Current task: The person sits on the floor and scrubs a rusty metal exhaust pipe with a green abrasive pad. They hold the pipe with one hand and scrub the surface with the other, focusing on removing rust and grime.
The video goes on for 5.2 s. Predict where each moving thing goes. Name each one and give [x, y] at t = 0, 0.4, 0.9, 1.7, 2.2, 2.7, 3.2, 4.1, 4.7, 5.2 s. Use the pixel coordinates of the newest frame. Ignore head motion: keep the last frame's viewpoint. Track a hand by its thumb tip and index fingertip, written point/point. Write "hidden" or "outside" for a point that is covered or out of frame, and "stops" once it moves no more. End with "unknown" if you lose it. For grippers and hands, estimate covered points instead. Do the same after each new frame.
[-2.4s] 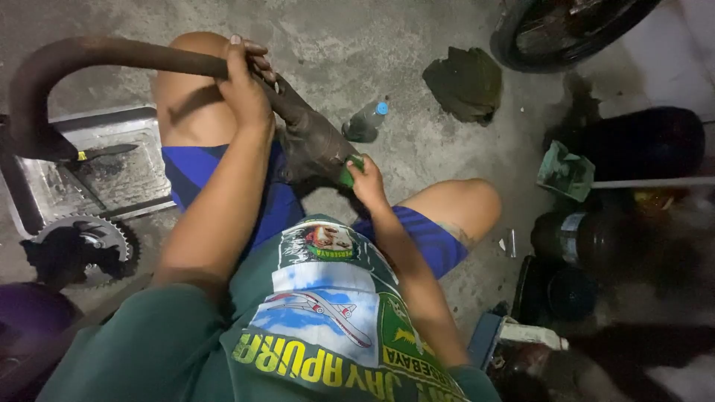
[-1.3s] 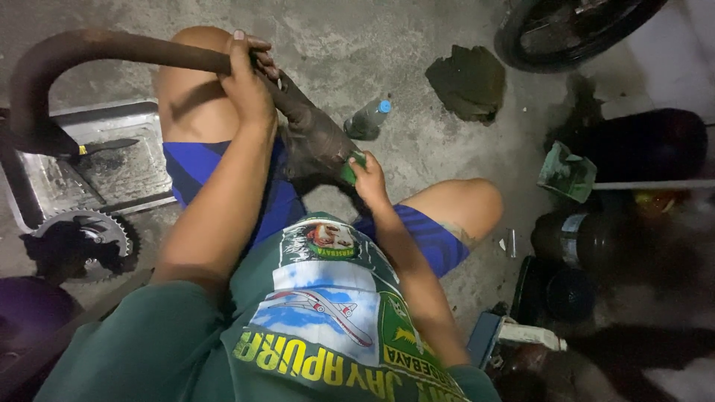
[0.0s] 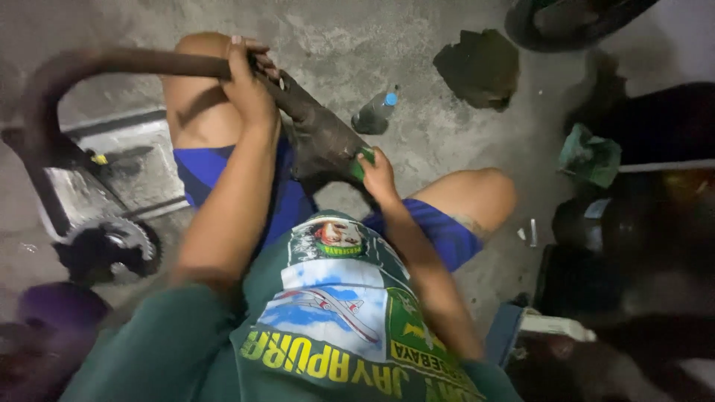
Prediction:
rusty metal exhaust pipe: [295, 107] [291, 95] [297, 94] [298, 84] [293, 85] stops
green abrasive pad: [362, 163] [358, 149] [354, 143] [343, 141] [348, 140] [348, 140] [348, 136] [347, 136] [344, 127] [348, 127]
left hand: [232, 44]/[255, 46] [217, 21]/[243, 33] [230, 12]/[253, 26] outside/[264, 13] outside/[254, 8] stops
right hand: [362, 157]/[363, 158] [352, 150]/[360, 142] [349, 142]/[353, 138] [336, 143]/[339, 138] [343, 143]/[346, 137] [345, 141]/[346, 133] [347, 143]/[347, 134] [337, 143]/[344, 123] [346, 137]/[343, 124] [349, 138]/[346, 127]

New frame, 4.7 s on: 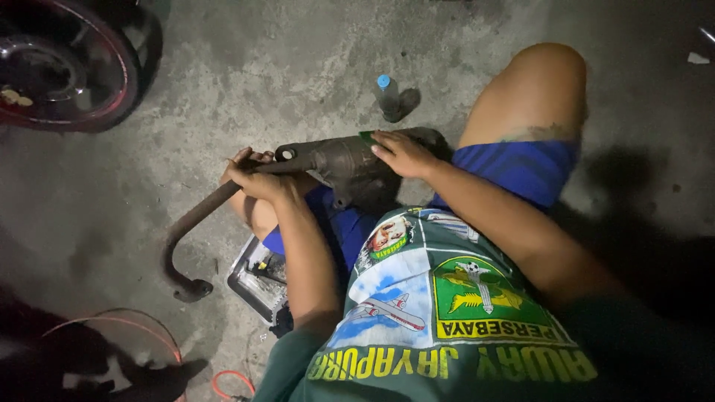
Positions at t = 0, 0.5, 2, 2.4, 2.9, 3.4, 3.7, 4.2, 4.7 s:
green abrasive pad: [369, 138] [370, 137] [375, 135] [374, 136] [376, 131] [380, 137] stops
right hand: [374, 146]/[370, 134] [373, 146]/[373, 136] [372, 142]/[377, 138] [372, 145]/[377, 132] [372, 148]/[378, 126] stops

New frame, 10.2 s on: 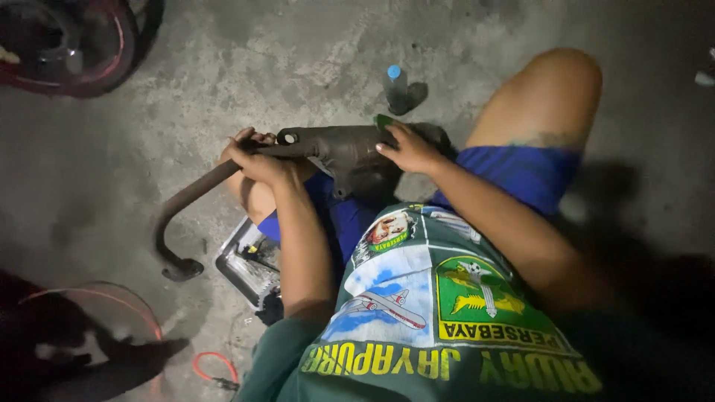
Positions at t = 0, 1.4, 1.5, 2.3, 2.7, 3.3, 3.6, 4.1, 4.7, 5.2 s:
green abrasive pad: [384, 124] [399, 127] [402, 126] [396, 124] [399, 123] [412, 123] [411, 120] [409, 117] [407, 121] [406, 102]
left hand: [229, 136]/[248, 131] [254, 148]/[270, 137] [254, 147]/[271, 137] [251, 146]/[268, 136] [251, 146]/[267, 136] [252, 145]/[266, 135] [247, 144]/[263, 133] stops
right hand: [375, 144]/[386, 126] [398, 144]/[396, 121] [399, 141]/[403, 118] [401, 132]/[396, 118] [404, 123]/[400, 119] [411, 132]/[407, 114] [412, 120]/[406, 114] [412, 115]/[413, 109] [408, 130]/[404, 118] [418, 105]/[413, 92]

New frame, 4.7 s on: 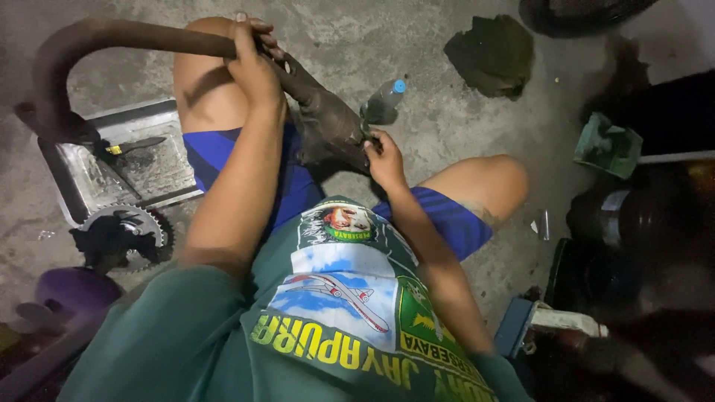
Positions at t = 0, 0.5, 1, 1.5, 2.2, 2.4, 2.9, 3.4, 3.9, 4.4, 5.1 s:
green abrasive pad: [372, 138] [385, 125] [370, 135] [371, 142] [366, 135] [371, 137] [365, 136] [365, 137] stops
right hand: [368, 146]/[370, 134] [392, 135]/[396, 122] [366, 146]/[369, 126] [375, 142]/[369, 140] [369, 142]/[365, 127] [373, 144]/[371, 131] [366, 143]/[364, 127] [367, 144]/[365, 128] [372, 146]/[369, 134] stops

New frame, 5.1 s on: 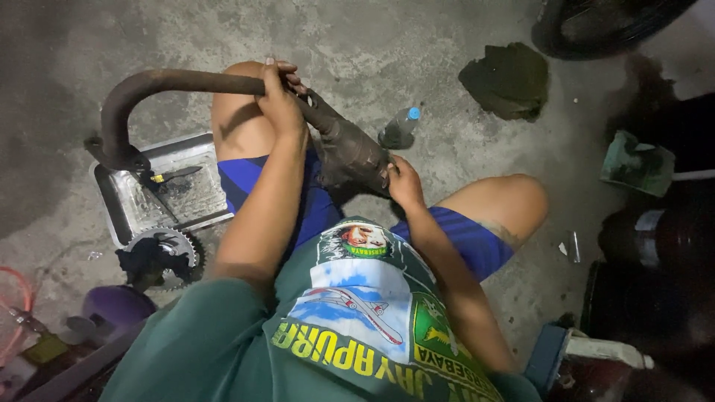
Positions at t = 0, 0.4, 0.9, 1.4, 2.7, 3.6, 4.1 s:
rusty metal exhaust pipe: [320, 119] [317, 118] [321, 113] [333, 118] [339, 93] stops
green abrasive pad: [390, 162] [389, 162] [427, 143] [401, 106] [387, 123] [386, 129] [385, 133]
left hand: [267, 64]/[283, 67] [266, 63]/[287, 68] [276, 53]/[303, 69] [297, 75]/[324, 89] [298, 55]/[325, 68] [288, 51]/[314, 67] [290, 47]/[318, 65]
right hand: [391, 167]/[389, 156] [390, 170]/[388, 157] [439, 138]/[430, 136] [405, 119]/[396, 117] [395, 127]/[387, 131] [408, 157]/[401, 158] [390, 147]/[389, 133]

